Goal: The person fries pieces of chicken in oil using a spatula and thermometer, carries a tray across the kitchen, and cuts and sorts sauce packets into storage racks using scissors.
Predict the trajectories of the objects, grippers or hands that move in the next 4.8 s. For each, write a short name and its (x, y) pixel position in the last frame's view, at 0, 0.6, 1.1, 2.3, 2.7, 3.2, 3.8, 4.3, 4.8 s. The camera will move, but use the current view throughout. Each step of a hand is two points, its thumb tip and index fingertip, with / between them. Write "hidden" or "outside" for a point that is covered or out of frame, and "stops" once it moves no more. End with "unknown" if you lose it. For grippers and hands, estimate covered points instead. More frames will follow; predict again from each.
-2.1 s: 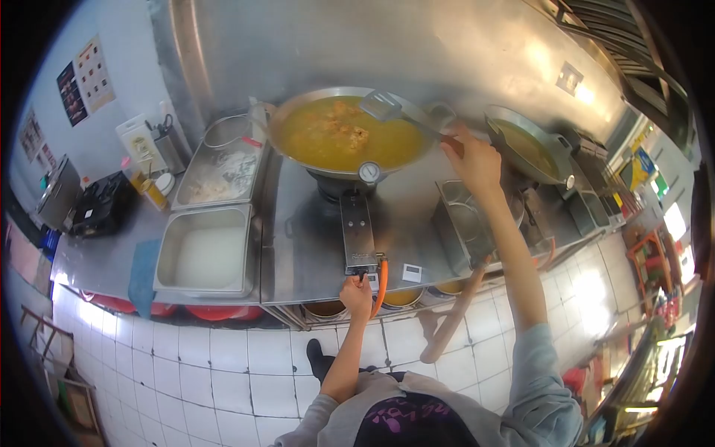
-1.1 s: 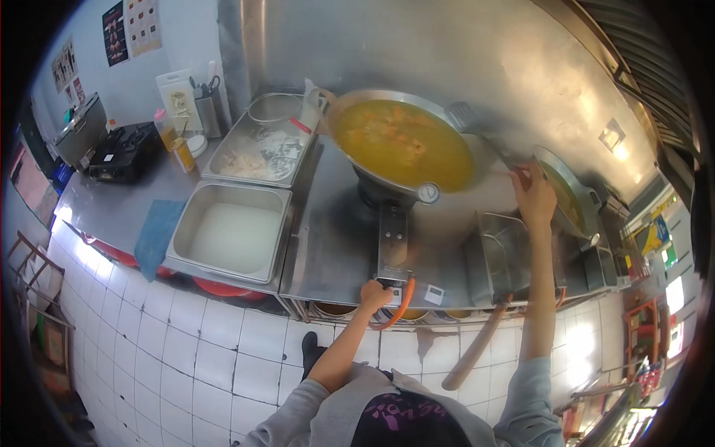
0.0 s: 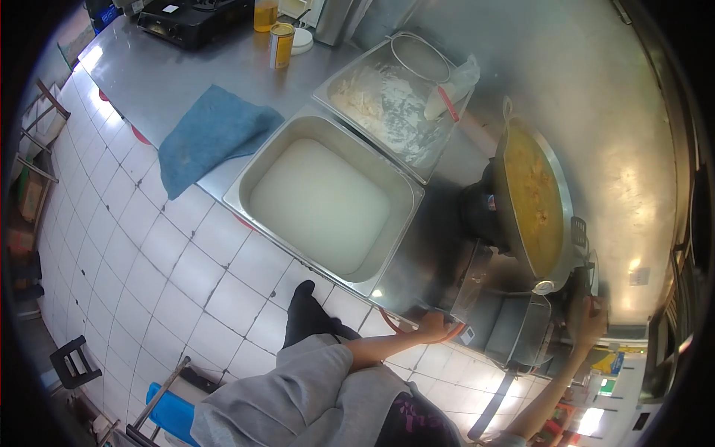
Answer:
metal slotted spatula: (588, 263) (584, 258) (587, 256) (586, 256) (577, 268) (557, 259) (533, 196) (539, 205) (536, 212)
left hand: (451, 324)/(444, 325) (461, 322)/(444, 326) (451, 324)/(445, 320) (450, 322)/(441, 319) (451, 323)/(438, 321) (448, 321)/(433, 324) (417, 324)/(409, 325) (439, 325)/(430, 316) (427, 313)/(415, 312)
right hand: (590, 294)/(597, 294) (589, 289)/(594, 289) (596, 287)/(599, 287) (601, 285)/(602, 288) (606, 287)/(606, 289) (574, 260)/(577, 269) (546, 208)/(540, 207) (544, 224)/(540, 220) (542, 229)/(540, 222)

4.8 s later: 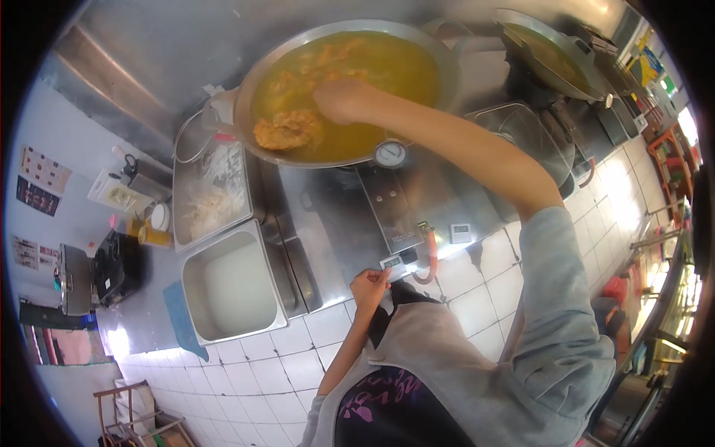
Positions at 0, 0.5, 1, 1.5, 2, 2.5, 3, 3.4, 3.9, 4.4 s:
metal slotted spatula: (307, 117) (310, 88) (312, 109) (337, 93) (383, 3) (361, 27) (299, 47) (283, 35) (323, 90) (345, 95)
left hand: (389, 267)/(382, 274) (348, 282)/(358, 291) (311, 320)/(321, 325) (297, 315)/(293, 313) (294, 316)/(290, 317) (289, 310)/(285, 315) (287, 311)/(282, 313) (287, 314)/(287, 315) (294, 314)/(288, 314) (295, 312)/(292, 311)
right hand: (334, 112)/(331, 108) (324, 85)/(322, 83) (330, 93)/(338, 94) (359, 63)/(365, 53) outside (379, 21)/(378, 12) (322, 38)/(318, 31) (307, 18)/(300, 17) (353, 42)/(371, 23) (361, 86)/(360, 84)

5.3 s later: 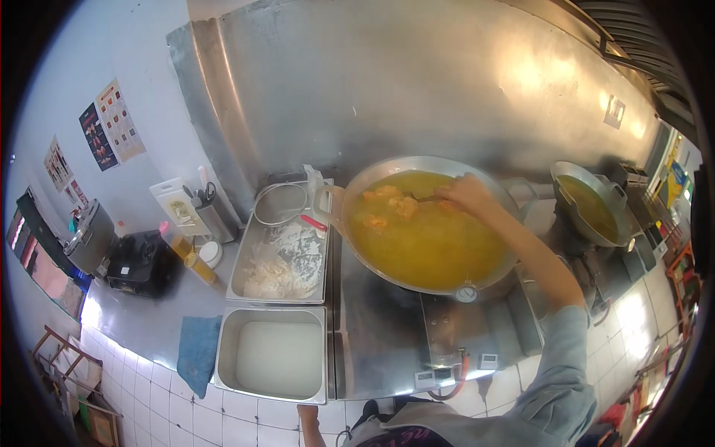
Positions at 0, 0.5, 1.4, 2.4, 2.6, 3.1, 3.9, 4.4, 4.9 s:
metal slotted spatula: (429, 199) (462, 188) (476, 197) (443, 180) (449, 172) (554, 203) hidden hidden hidden
left hand: (312, 394)/(310, 393) (313, 394)/(309, 393) (314, 394)/(309, 394) (313, 393)/(307, 393) (314, 393)/(307, 393) (305, 397)/(304, 393) (302, 421)/(300, 424) outside unknown
right hand: (450, 196)/(442, 190) (489, 175)/(491, 166) (495, 185)/(492, 170) (461, 180)/(456, 175) (465, 172)/(461, 167) (575, 224)/(582, 213) (563, 330)/(567, 325) outside unknown

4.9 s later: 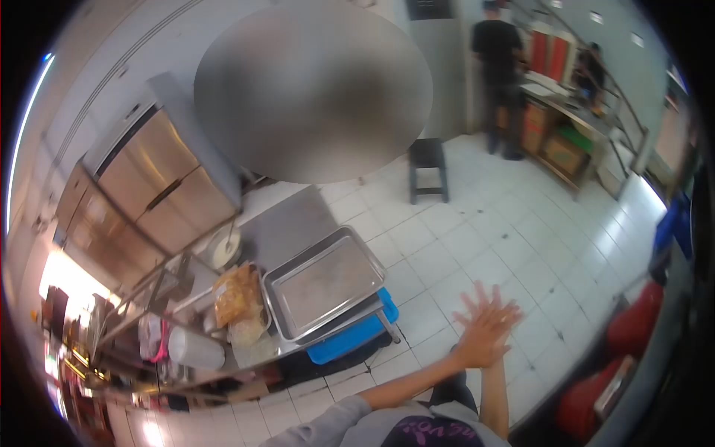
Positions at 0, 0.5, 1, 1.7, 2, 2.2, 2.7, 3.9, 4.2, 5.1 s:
plastic-wrapped metal tray of yellow food: hidden hidden hidden hidden hidden hidden hidden (540, 117) (554, 135) (465, 181)
left hand: (503, 335)/(509, 305) (419, 207)/(403, 197) (450, 211)/(440, 207) (462, 186)/(458, 192) (476, 156)/(474, 161) (482, 138)/(480, 141) unknown
right hand: (516, 306)/(494, 285) (404, 198)/(384, 194) (483, 180)/(482, 178) (530, 154)/(530, 155) (529, 128)/(527, 128) (537, 123)/(536, 123) unknown

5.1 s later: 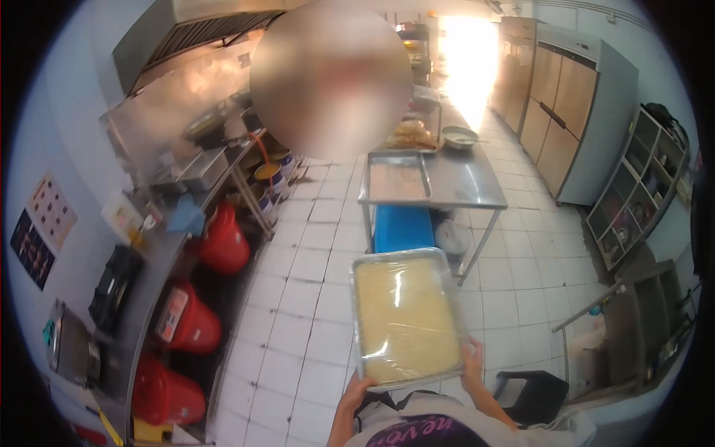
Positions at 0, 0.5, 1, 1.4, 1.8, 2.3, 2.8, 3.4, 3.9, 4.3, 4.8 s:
plastic-wrapped metal tray of yellow food: (407, 318) (476, 225) (466, 199) (460, 184) (457, 182) hidden hidden hidden hidden hidden hidden
beige frying pan with pink spatula: hidden hidden hidden hidden hidden hidden hidden hidden (232, 280) (210, 309) (159, 307)
left hand: (374, 378)/(373, 361) (447, 255)/(449, 251) (430, 223)/(428, 223) (324, 293)/(321, 290) (281, 338)/(281, 338) (256, 303)/(257, 306) (215, 248)/(210, 252) (222, 242)/(219, 247) (239, 248)/(243, 252) (220, 248)/(226, 250) (177, 249)/(183, 253)
right hand: (463, 344)/(466, 336) (517, 254)/(519, 252) (514, 218)/(507, 221) (494, 205)/(489, 218) (446, 214)/(448, 223) (317, 225)/(320, 228) (240, 215)/(243, 219) (241, 227)/(243, 227) (240, 225)/(239, 228) (223, 211)/(225, 218) (219, 199)/(217, 206)

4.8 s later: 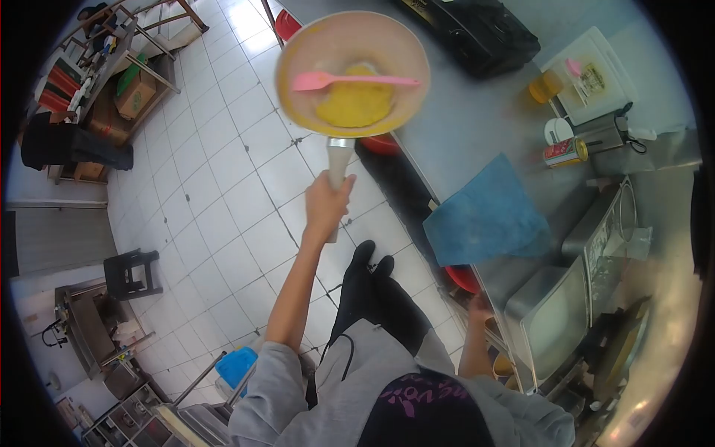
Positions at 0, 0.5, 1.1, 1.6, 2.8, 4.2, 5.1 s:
beige frying pan with pink spatula: (352, 76) (394, 75) (396, 81) (396, 81) (396, 81) (351, 80) (405, 228)
blue plastic zip bag: hidden hidden hidden hidden (400, 300) (534, 195) (547, 194)
left hand: (352, 173)/(340, 182) (394, 148)/(385, 159) (484, 279)/(479, 268) (477, 287)/(477, 283) (457, 276)/(458, 269) (323, 161)/(325, 173) (389, 246)/(376, 250)
right hand: (500, 297)/(496, 284) (500, 291)/(496, 279) (487, 288)/(480, 279) (458, 276)/(455, 272) (414, 305)/(430, 295) (536, 209)/(550, 203) (558, 202)/(570, 193)

